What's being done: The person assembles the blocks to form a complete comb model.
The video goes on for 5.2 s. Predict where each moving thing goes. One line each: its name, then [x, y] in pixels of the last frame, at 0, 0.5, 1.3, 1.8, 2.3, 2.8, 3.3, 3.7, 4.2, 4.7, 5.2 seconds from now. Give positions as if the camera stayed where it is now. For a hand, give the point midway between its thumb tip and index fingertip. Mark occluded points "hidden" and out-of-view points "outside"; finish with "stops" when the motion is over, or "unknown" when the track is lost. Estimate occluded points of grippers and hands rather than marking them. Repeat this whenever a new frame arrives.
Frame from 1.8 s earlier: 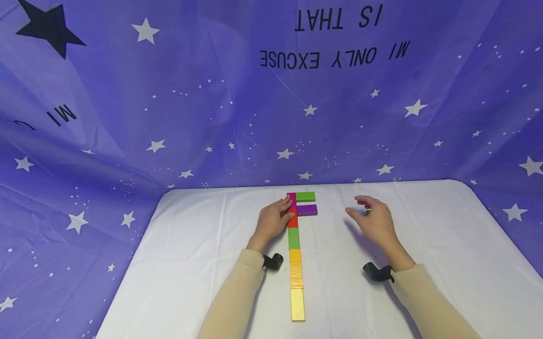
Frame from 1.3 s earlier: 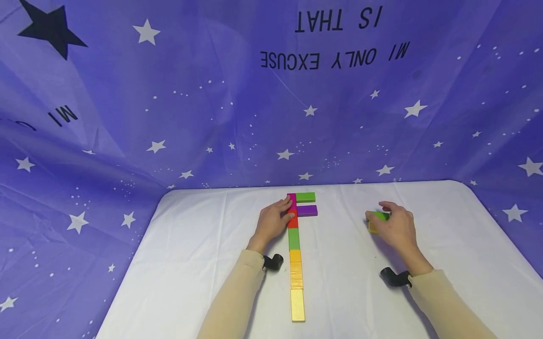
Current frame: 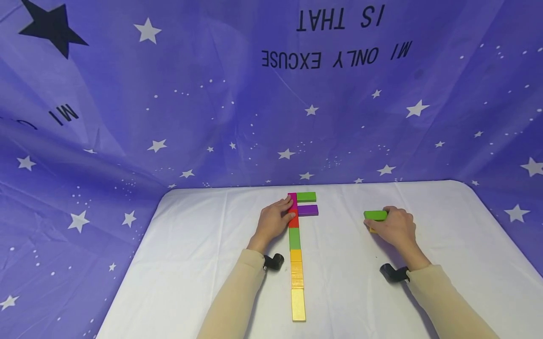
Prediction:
green rectangular block: [377, 216] [374, 212] [366, 212] [356, 215] [342, 219] [329, 222] [319, 224] [313, 225] stops
right hand: [377, 217] [376, 213] [367, 213] [357, 217] [341, 220] [329, 223] [318, 225] [312, 227] stops

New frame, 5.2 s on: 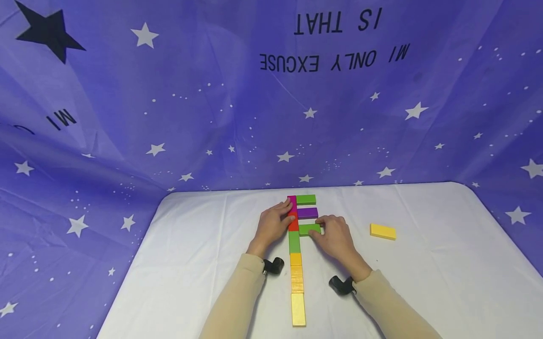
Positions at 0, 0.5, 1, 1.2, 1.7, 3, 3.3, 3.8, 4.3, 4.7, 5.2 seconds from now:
right hand: [313, 229] [315, 226] [331, 221] [341, 220] [366, 220] [386, 229] [386, 229] [384, 231] [382, 231] [382, 230] [376, 229]

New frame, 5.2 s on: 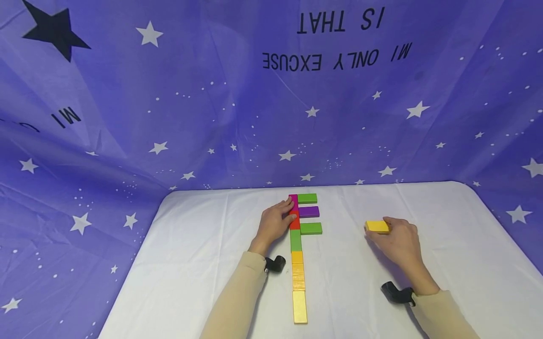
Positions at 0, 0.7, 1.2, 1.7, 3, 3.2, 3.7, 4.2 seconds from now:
yellow rectangular block: [377, 226] [362, 231] [350, 233] [338, 236] [318, 243] [318, 244] [315, 245] [313, 245]
right hand: [377, 228] [362, 231] [350, 235] [337, 236] [317, 246] stops

